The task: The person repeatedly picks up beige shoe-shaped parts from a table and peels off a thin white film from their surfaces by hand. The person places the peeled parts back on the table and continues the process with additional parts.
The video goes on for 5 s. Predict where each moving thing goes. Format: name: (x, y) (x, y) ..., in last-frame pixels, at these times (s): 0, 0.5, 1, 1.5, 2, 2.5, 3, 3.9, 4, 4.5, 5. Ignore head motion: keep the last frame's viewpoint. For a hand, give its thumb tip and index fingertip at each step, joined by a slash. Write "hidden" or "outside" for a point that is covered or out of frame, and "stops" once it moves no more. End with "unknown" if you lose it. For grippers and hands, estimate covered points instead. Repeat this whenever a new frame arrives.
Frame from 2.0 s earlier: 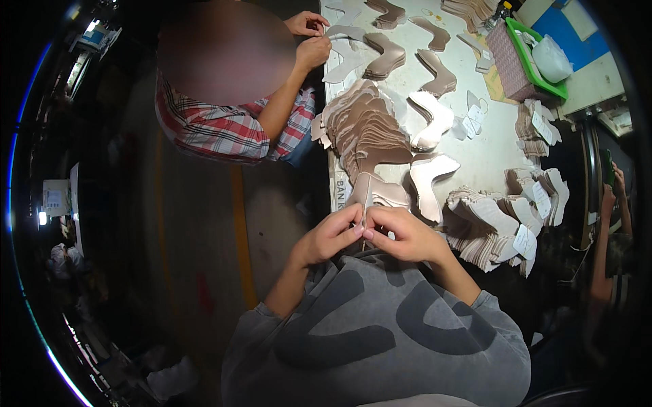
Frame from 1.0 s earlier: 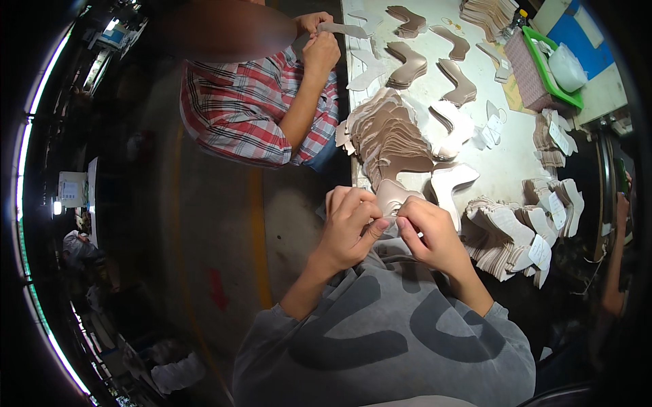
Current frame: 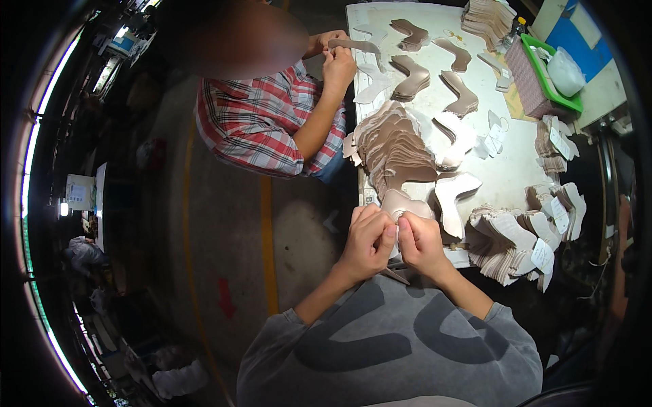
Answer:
beige shoe-shaped part with white film: (396, 244) (397, 236) (393, 234) (390, 236) (391, 230) (393, 228) (398, 248) (396, 249) (396, 249) (391, 227) (390, 226)
left hand: (397, 229)/(391, 234) (399, 224)/(394, 229) (396, 220)/(391, 225) (392, 216)/(386, 225) (390, 213)/(385, 220) (388, 219)/(382, 214) (403, 240)/(396, 231) (396, 245)/(394, 232) (398, 244)/(395, 231) (378, 214)/(376, 209) (384, 208)/(378, 201)
right hand: (397, 223)/(406, 236) (407, 217)/(413, 233) (399, 218)/(407, 231) (395, 214)/(403, 228) (395, 213)/(401, 225) (401, 233)/(405, 223) (406, 243)/(400, 243) (402, 243)/(400, 244) (400, 243)/(398, 244) (403, 246)/(405, 231) (406, 232)/(405, 230)

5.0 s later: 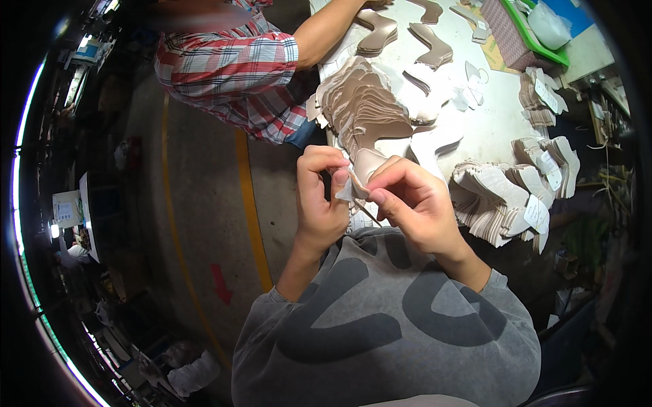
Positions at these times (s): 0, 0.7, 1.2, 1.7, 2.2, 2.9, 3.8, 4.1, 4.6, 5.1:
beige shoe-shaped part with white film: (356, 188) (357, 192) (333, 199) (350, 198) (354, 217) (348, 223) (363, 222) (362, 221) (365, 204) (363, 213)
left hand: (347, 169)/(340, 161) (362, 201)/(356, 161) (291, 151)/(308, 146) (325, 183)/(334, 182) (344, 203)/(350, 202) (318, 211)/(345, 214) (352, 230)/(357, 225) (352, 222)/(357, 222) (351, 192)/(357, 200) (362, 198)/(350, 211)
right hand: (373, 194)/(372, 191) (369, 191)/(372, 188) (345, 229)/(349, 207) (360, 209)/(370, 203) (353, 230)/(362, 225) (351, 236)/(352, 231) (360, 226)/(365, 225) (362, 226)/(364, 225) (375, 202)/(378, 202) (361, 209)/(375, 214)

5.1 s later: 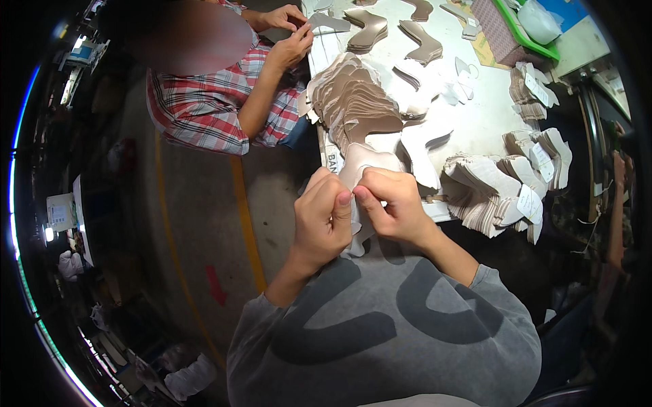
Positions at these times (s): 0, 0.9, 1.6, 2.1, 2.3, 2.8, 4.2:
beige shoe-shaped part with white film: (354, 203) (356, 202) (358, 178) (354, 189) (354, 189) (355, 191) (360, 201)
left hand: (352, 188)/(340, 202) (353, 176)/(346, 192) (342, 175)/(343, 166) (342, 179)/(359, 167) (339, 178)/(359, 164) (340, 176)/(363, 164) (347, 186)/(366, 180)
right hand: (352, 200)/(365, 205) (351, 184)/(366, 192) (363, 174)/(372, 175) (360, 195)/(361, 198) (362, 194)/(360, 199) (364, 196)/(362, 202) (364, 207)/(360, 219)

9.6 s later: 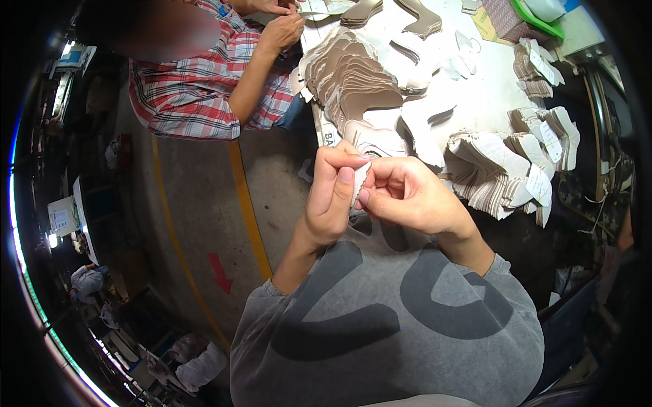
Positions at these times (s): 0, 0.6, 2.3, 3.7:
left hand: (347, 170)/(362, 160) (349, 171)/(364, 161) (349, 166)/(343, 155) (349, 197)/(351, 190)

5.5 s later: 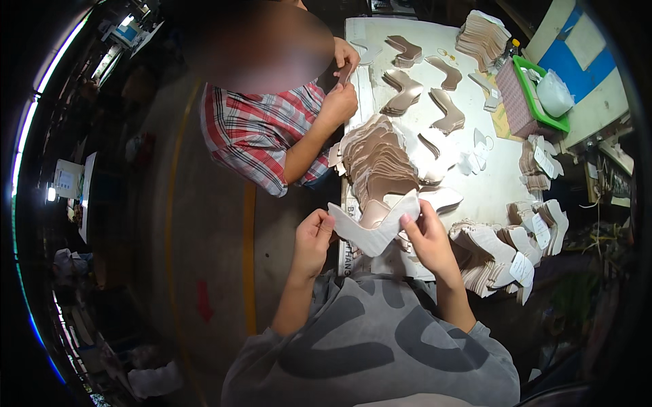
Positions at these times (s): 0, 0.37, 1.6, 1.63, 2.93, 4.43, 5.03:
beige shoe-shaped part with white film: (373, 236) (383, 226) (385, 218) (385, 219) (366, 221) (370, 237) (363, 241)
left hand: (330, 217)/(332, 225) (342, 193)/(348, 180) (379, 202)/(379, 192) (377, 205)/(376, 196) (358, 210)/(363, 204) (370, 227)/(373, 224) (365, 233)/(366, 229)
right hand: (400, 217)/(402, 206) (408, 212)/(400, 211) (386, 226)/(388, 221) (384, 227)/(387, 221) (372, 218)/(364, 220) (376, 236)/(375, 248) (367, 240)/(368, 254)

